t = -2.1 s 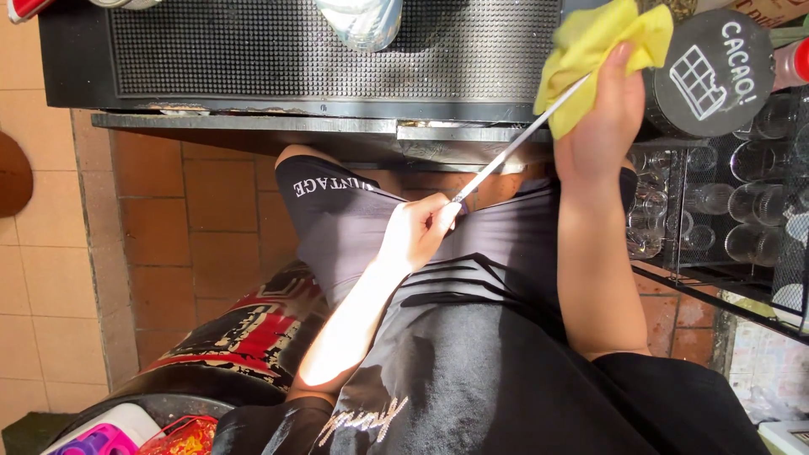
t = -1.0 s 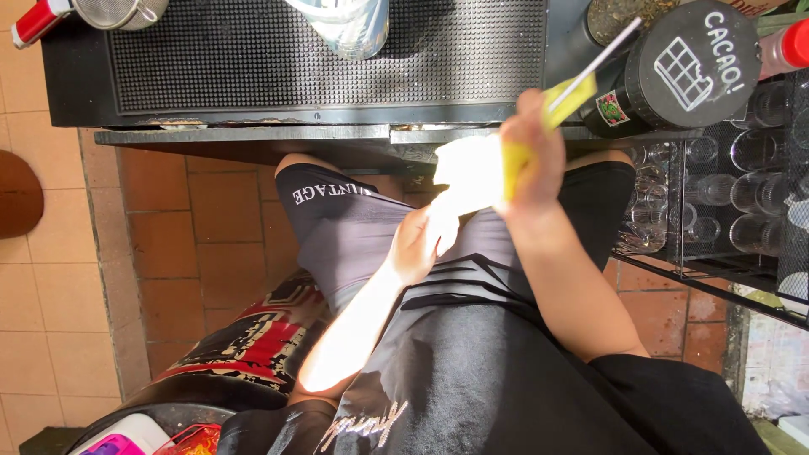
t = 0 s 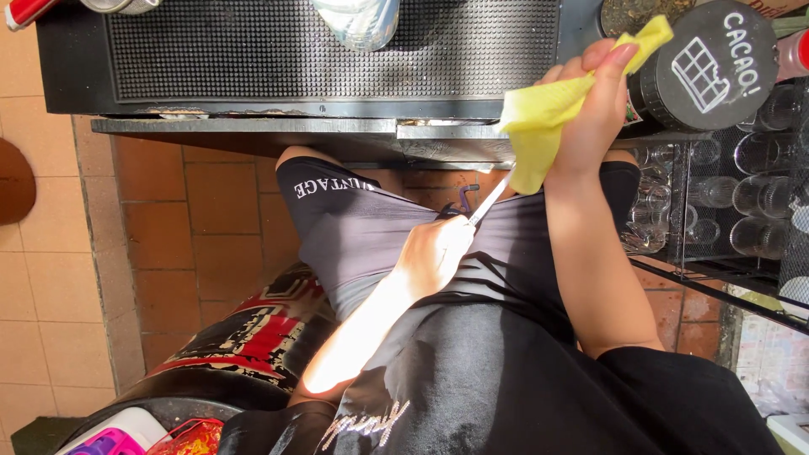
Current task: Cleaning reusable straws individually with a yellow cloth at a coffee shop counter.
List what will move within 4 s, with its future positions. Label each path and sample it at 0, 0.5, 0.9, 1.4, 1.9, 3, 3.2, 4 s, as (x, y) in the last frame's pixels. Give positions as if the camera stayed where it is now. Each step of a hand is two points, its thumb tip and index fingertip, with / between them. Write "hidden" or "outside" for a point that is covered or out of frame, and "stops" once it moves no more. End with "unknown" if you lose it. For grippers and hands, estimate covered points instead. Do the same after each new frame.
white reusable straw: (537, 149) (515, 121) (546, 160) (502, 114) (513, 133) (504, 121) (529, 174) (457, 115)
yellow cloth: (556, 111) (472, 184) (579, 96) (475, 182) (495, 152) (481, 166) (554, 109) (483, 215)
left hand: (469, 234)/(462, 241) (470, 216)/(477, 217) (481, 250)/(479, 248) (476, 219)/(479, 225) (477, 241)/(480, 236) (469, 244)/(474, 236) (481, 274)/(478, 266) (409, 207)/(407, 174)
right hand: (634, 50)/(584, 71) (501, 163)/(479, 170) (660, 39)/(608, 58) (504, 150)/(477, 157) (536, 103)/(509, 120) (513, 127)/(486, 137) (595, 56)/(562, 68) (463, 234)/(453, 216)

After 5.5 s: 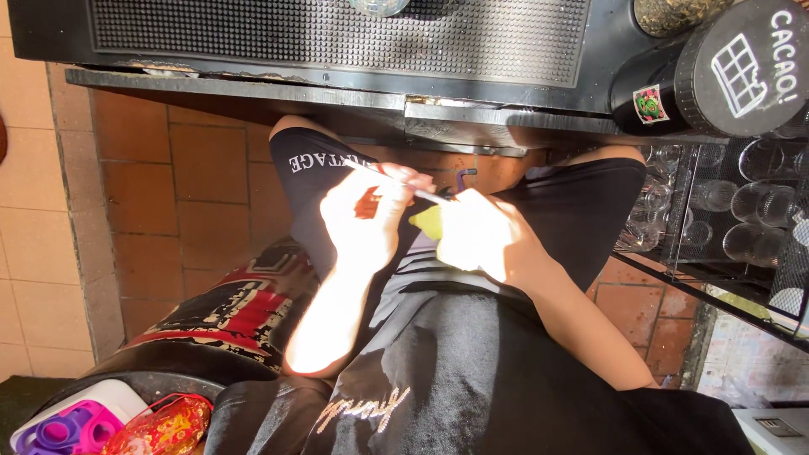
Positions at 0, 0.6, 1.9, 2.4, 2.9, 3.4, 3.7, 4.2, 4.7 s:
white reusable straw: (436, 198) (368, 199) (462, 212) (433, 205) (444, 199) (427, 207) (471, 215) (417, 207) (461, 207)
yellow cloth: (449, 230) (450, 247) (444, 237) (465, 237) (460, 225) (462, 242) (447, 230) (490, 256) (462, 232)
left hand: (402, 184)/(403, 182) (249, 151)/(248, 136) (404, 189)/(404, 185) (341, 165)/(340, 154) (389, 171)/(377, 167) (349, 165)/(354, 159) (434, 195)/(427, 188) (323, 168)/(322, 162) (410, 182)/(399, 180)
right hand: (461, 224)/(450, 216) (456, 252)/(446, 241) (445, 239)/(435, 225) (461, 239)/(448, 237) (458, 200)/(446, 210) (465, 233)/(450, 225) (446, 210)/(437, 212) (497, 239)/(468, 231) (472, 222)/(454, 218)

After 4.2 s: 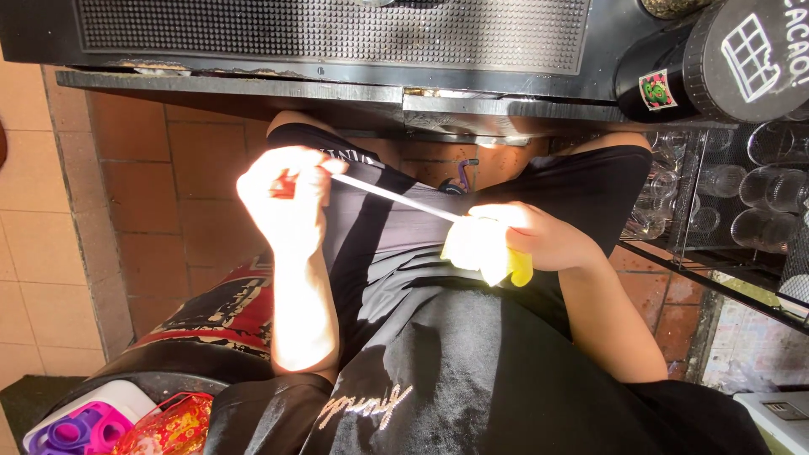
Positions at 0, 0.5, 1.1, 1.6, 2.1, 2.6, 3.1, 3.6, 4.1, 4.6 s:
white reusable straw: (411, 203) (455, 203) (472, 232) (387, 219) (471, 236) (433, 207) (378, 193) (405, 200) (385, 201) (480, 224)
yellow cloth: (487, 252) (458, 228) (454, 249) (464, 251) (441, 242) (460, 237) (452, 237) (454, 239) (460, 251) (456, 247)
left hand: (315, 166)/(314, 160) (403, 178)/(392, 176) (417, 190)/(413, 193) (277, 203)/(267, 193) (404, 203)/(402, 204) (347, 170)/(350, 176) (244, 148)/(252, 144) (293, 163)/(296, 166) (264, 144)/(273, 153) (428, 197)/(430, 198)
right hand: (494, 234)/(465, 226) (468, 218)/(450, 214) (461, 222)/(438, 240) (459, 241)/(444, 240) (445, 237)/(439, 238) (459, 237)/(441, 230) (451, 236)/(447, 230) (454, 235)/(445, 234) (455, 252)/(449, 252) (460, 239)/(441, 235)

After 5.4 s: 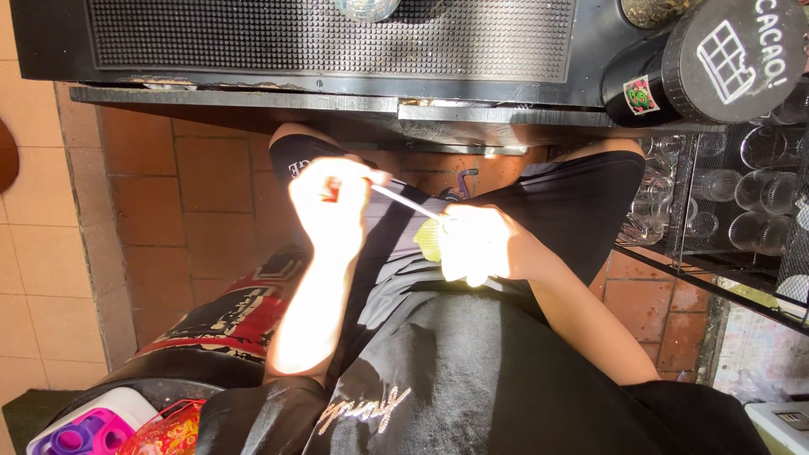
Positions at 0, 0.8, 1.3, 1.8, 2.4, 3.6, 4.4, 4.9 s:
white reusable straw: (436, 217) (439, 219) (381, 202) (463, 236) (546, 165) (553, 172) (551, 149) (555, 170)
yellow cloth: (455, 246) (458, 246) (467, 253) (464, 258) (561, 166) (610, 133) (562, 147) (633, 118)
left hand: (358, 171)/(362, 171) (369, 176)/(376, 180) (270, 148)/(282, 161) (395, 187)/(402, 191) (470, 241)/(474, 222) (466, 235)/(478, 231) (467, 237)/(480, 236) (468, 244)/(482, 242)
right hand: (452, 240)/(449, 242) (459, 241)/(440, 235) (463, 263)/(454, 255) (469, 249)/(448, 255) (625, 147)/(566, 145) (671, 99)/(617, 116) (613, 114)/(566, 128) (666, 79)/(627, 94)

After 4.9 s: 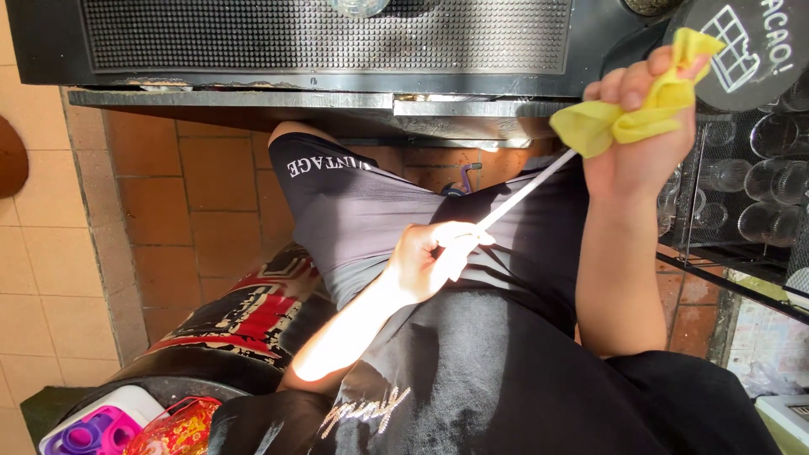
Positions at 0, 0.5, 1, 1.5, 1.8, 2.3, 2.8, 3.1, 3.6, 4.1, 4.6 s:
white reusable straw: (556, 166) (540, 121) (551, 117) (544, 168) (529, 104) (530, 137) (542, 125) (543, 151) (553, 139) (540, 113) (553, 162)
yellow cloth: (636, 111) (499, 174) (525, 151) (628, 106) (482, 178) (547, 120) (529, 130) (606, 111) (540, 145) (497, 156) (608, 114)
left hand: (469, 242)/(484, 239) (458, 222)/(470, 210) (464, 226)/(476, 224) (468, 234)/(481, 235) (456, 217)/(465, 219) (467, 221)/(465, 201) (465, 219)/(472, 212) (457, 212)/(470, 207) (447, 202)/(455, 194) (461, 208)/(470, 196) (474, 230)/(482, 217)
right hand: (670, 71)/(630, 87) (529, 145)/(496, 162) (574, 117)/(535, 138) (672, 71)/(622, 91) (521, 138)/(491, 152) (590, 89)/(545, 88) (571, 100)/(529, 89) (662, 68)/(619, 73) (584, 123)/(546, 118) (502, 150)/(479, 149) (668, 81)/(626, 65)

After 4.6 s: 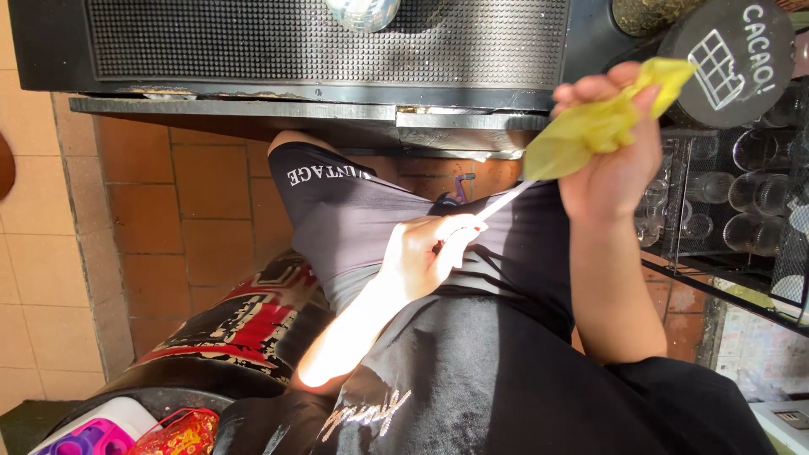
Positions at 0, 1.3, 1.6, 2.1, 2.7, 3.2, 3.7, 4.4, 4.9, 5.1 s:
white reusable straw: (549, 169) (541, 179) (528, 146) (546, 171) (561, 192) (552, 168) (556, 109) (528, 168) (534, 134) (538, 175)
yellow cloth: (600, 124) (580, 128) (480, 198) (568, 140) (638, 123) (576, 158) (468, 213) (602, 116) (486, 187) (610, 111)
left hand: (471, 235)/(479, 222) (466, 256)/(476, 244) (460, 245)/(467, 244) (475, 254)/(481, 235) (460, 265)/(485, 255) (445, 228)/(454, 239) (459, 229)/(463, 234) (430, 240)/(430, 269) (448, 227)/(455, 243) (456, 248)/(445, 261)
right hand: (657, 93)/(618, 77) (620, 95)/(572, 97) (497, 182)/(465, 187) (622, 101)/(561, 107) (701, 95)/(654, 94) (625, 129)/(577, 132) (458, 199)/(434, 200) (637, 92)/(586, 97) (497, 167)/(477, 174) (637, 92)/(588, 101)

